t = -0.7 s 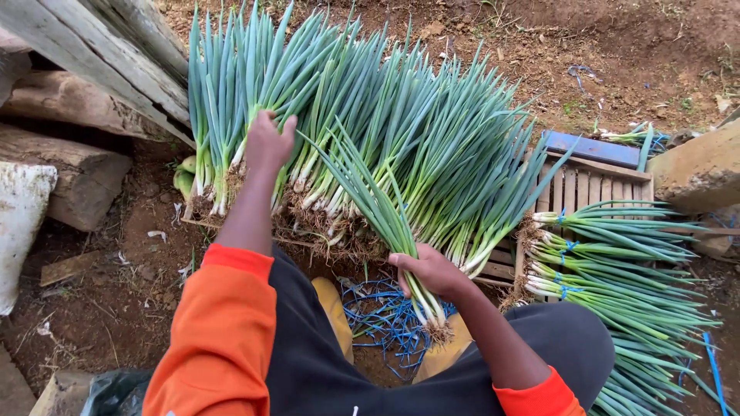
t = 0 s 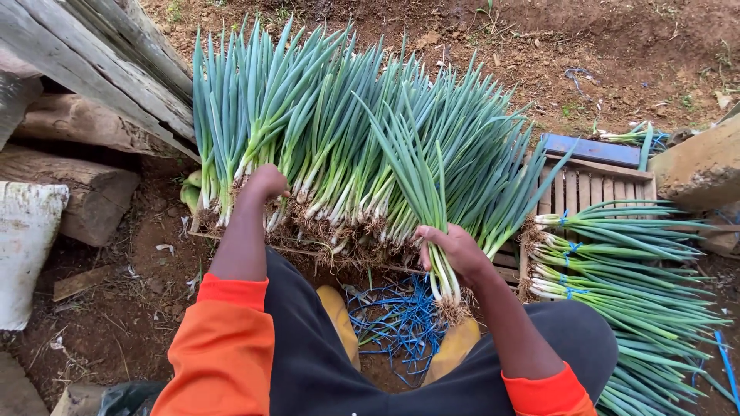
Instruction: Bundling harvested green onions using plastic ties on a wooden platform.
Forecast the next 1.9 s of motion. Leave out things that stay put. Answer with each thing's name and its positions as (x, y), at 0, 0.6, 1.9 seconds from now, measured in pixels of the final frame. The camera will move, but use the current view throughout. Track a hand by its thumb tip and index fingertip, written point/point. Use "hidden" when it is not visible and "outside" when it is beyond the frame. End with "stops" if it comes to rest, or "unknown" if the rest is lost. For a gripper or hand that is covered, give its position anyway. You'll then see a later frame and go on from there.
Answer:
bunch of green onions: (424, 202) (444, 199) (447, 194)
small bunch of green onions: (273, 113) (349, 182) (419, 188)
left hand: (284, 188)/(282, 187) (381, 238)/(384, 225) (433, 231)/(426, 227)
right hand: (424, 231)/(415, 242) (433, 227)/(426, 257) (428, 226)/(429, 234)

